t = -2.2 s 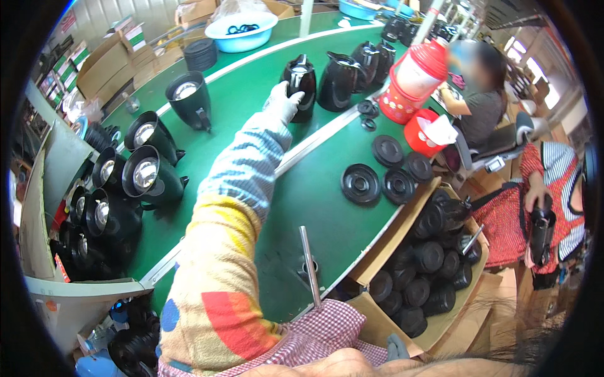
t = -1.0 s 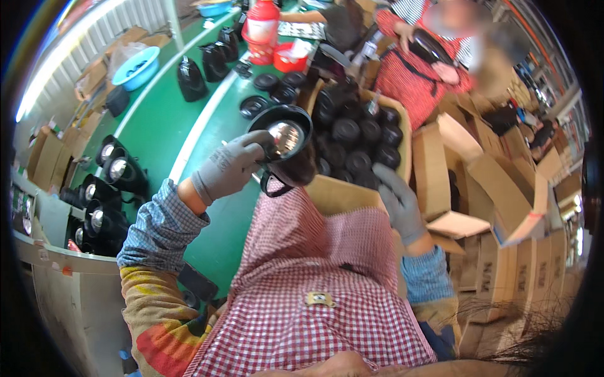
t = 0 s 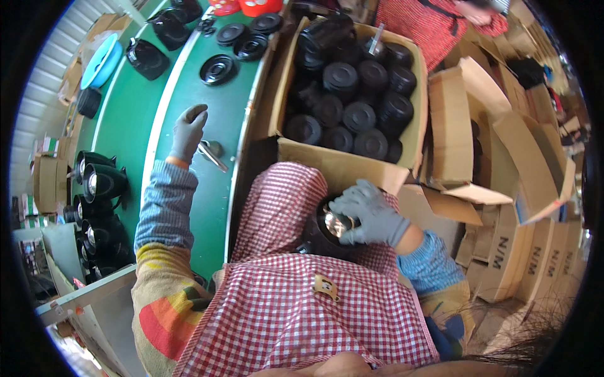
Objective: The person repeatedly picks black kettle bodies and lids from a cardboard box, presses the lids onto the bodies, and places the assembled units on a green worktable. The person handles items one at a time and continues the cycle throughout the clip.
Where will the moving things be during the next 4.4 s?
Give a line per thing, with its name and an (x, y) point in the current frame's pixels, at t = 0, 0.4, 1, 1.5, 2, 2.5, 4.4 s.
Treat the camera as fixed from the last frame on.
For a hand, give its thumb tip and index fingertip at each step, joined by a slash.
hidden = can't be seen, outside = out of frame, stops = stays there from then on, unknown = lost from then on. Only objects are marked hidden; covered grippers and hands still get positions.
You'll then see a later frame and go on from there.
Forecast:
black kettle: (334, 229) (339, 212) (327, 218) (334, 243) (332, 239) (334, 242) (329, 233)
round black lid: (217, 69) (217, 69) (311, 134) (341, 219) (337, 220) (337, 219) (334, 215)
left hand: (206, 113)/(206, 106) (209, 80)/(194, 85) (282, 130)/(286, 104) (330, 195)/(344, 202) (331, 206)/(341, 207) (329, 222)/(341, 205) (362, 200)/(369, 196)
right hand: (343, 241)/(331, 208) (349, 244)/(331, 214) (379, 152)/(354, 134) (364, 228)/(350, 216) (356, 223)/(347, 222) (358, 216)/(348, 204) (332, 246)/(314, 216)

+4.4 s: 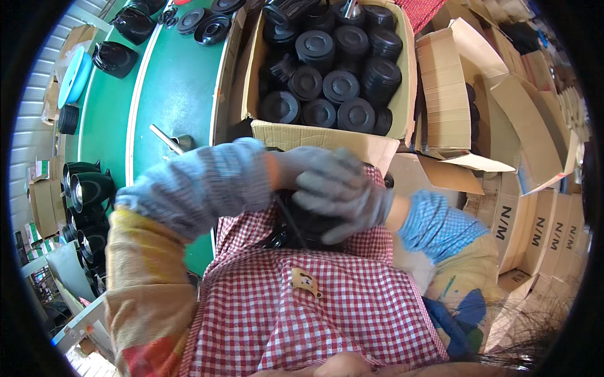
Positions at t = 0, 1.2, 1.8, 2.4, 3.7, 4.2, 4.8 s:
black kettle: (307, 222) hidden (292, 228) (320, 234) (97, 103) (101, 82) (100, 84)
round black lid: (314, 200) hidden hidden (338, 204) hidden hidden hidden
left hand: (345, 180)/(353, 174) (362, 201)/(350, 189) (361, 180)/(354, 172) (245, 203)/(256, 198) (111, 130)/(106, 117) (105, 81)/(103, 85) (100, 192)/(90, 189)
right hand: (310, 239)/(285, 208) (284, 240)/(257, 226) (301, 239)/(282, 200) (345, 215)/(339, 188) (364, 181)/(367, 169) (364, 182)/(366, 169) (354, 175)/(356, 163)

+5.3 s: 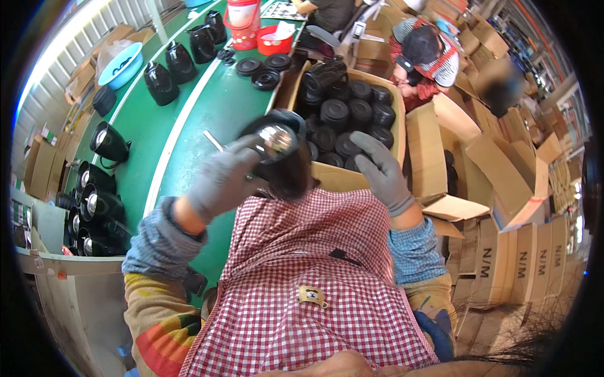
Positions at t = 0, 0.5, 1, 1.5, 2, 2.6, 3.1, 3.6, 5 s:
black kettle: (278, 156) (330, 216) (329, 210) (329, 210) (329, 210) (327, 224) stops
round black lid: hidden hidden hidden (343, 150) (352, 179) (335, 203) (336, 206) (337, 206) (336, 201)
left hand: (259, 184)/(256, 164) (333, 244)/(328, 232) (305, 172)/(308, 167) (329, 159)/(345, 136) (336, 157)/(346, 159) (332, 185)/(336, 194) (332, 200)/(335, 199) (333, 212)/(338, 194) (338, 213)/(339, 169)
right hand: (356, 162)/(354, 141) (334, 206)/(325, 192) (353, 172)/(362, 160) (359, 146)/(358, 144) (378, 176)/(355, 173) (351, 207)/(348, 208) (353, 203)/(343, 203) (342, 220)/(341, 192) (351, 212)/(342, 189)

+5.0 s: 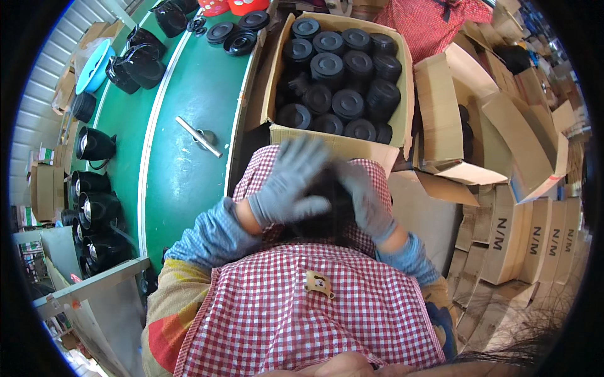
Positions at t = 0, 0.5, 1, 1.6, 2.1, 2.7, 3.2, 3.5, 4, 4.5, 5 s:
black kettle: (319, 217) (322, 214) (317, 210) (312, 216) (317, 213) (296, 219) (300, 222) (322, 204) (327, 213) (172, 127) (110, 102)
round black lid: (324, 191) (331, 189) (321, 192) (317, 195) (321, 196) (322, 192) (324, 190) (324, 188) (338, 206) hidden hidden
left hand: (326, 207)/(325, 149) (322, 189)/(317, 143) (329, 167)/(329, 158) (350, 182)/(356, 174) (341, 179)/(358, 171) (350, 178)/(344, 172) (349, 186)/(343, 180) (346, 151)/(345, 146) (257, 189)/(262, 201) (151, 170)/(163, 156) (113, 102)/(113, 107)
right hand: (342, 206)/(332, 175) (341, 204)/(332, 171) (325, 224)/(316, 167) (322, 220)/(303, 190) (331, 224)/(303, 202) (296, 233)/(272, 200) (311, 236)/(285, 212) (333, 158)/(329, 124) (339, 188)/(330, 168) (316, 108)/(316, 81) (333, 159)/(331, 146)

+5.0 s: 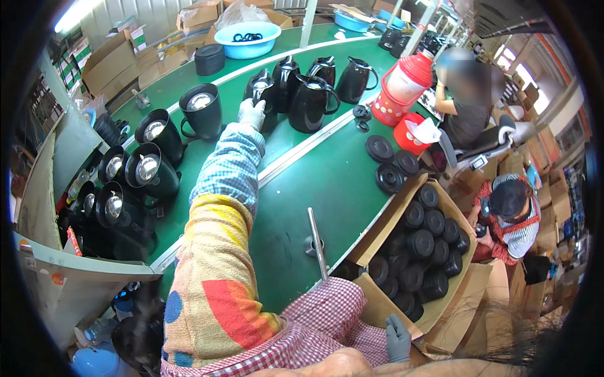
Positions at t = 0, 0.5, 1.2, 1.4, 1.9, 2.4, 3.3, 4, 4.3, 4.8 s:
black kettle: (261, 99) (280, 103) stops
black kettle: (201, 111) (216, 111) (387, 315) (358, 345) (366, 353) (363, 349) (363, 349) (372, 355) (386, 361) (378, 372)
stack of black lids: (382, 276) (382, 276) (382, 276) (382, 276) (382, 276) (379, 271) (355, 213) (355, 238) stops
round black lid: hidden hidden hidden hidden hidden hidden hidden (352, 205) (413, 307) (386, 360)
left hand: (263, 102)/(258, 104) (210, 124)/(213, 108) (377, 352)/(390, 341) (357, 376)/(365, 365) (364, 370)/(370, 364) (374, 307)/(379, 303) (338, 209)/(348, 196) (340, 220)/(342, 206) (392, 307)/(406, 294) (393, 344)/(391, 349)
right hand: (388, 328)/(391, 316) (384, 335)/(387, 325) (416, 323)/(418, 301) (382, 350)/(382, 331) (392, 292)/(396, 285) (384, 273)/(389, 272) (422, 323)/(418, 317) (371, 360)/(375, 336) (447, 340)/(438, 317) (398, 364)/(391, 356)

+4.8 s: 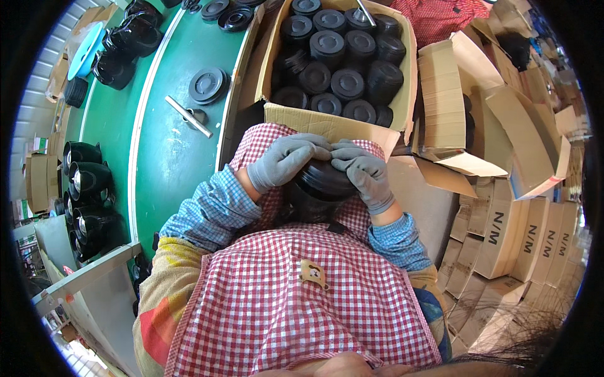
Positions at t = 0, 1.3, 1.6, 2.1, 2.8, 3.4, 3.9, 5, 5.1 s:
black kettle: (318, 196) (323, 200) (323, 196) (338, 193) (322, 197) (318, 195) (322, 197) (322, 187) (306, 197)
round black lid: (327, 174) (333, 173) (328, 170) (340, 175) (326, 178) (322, 174) (325, 182) (324, 173) (316, 182)
left hand: (308, 148)/(326, 158) (319, 189)/(330, 154) (325, 178)/(333, 139) (336, 212)/(346, 154) (320, 165)/(335, 151) (314, 167)/(333, 153) (318, 164)/(330, 155) (343, 152)/(352, 150) (346, 150)/(351, 143)
right hand: (347, 173)/(335, 167) (348, 154)/(339, 138) (341, 157)/(330, 137) (343, 150)/(329, 132) (307, 177)/(308, 124) (336, 143)/(365, 69) (317, 131)/(324, 94) (333, 209)/(307, 164) (309, 217)/(285, 176)

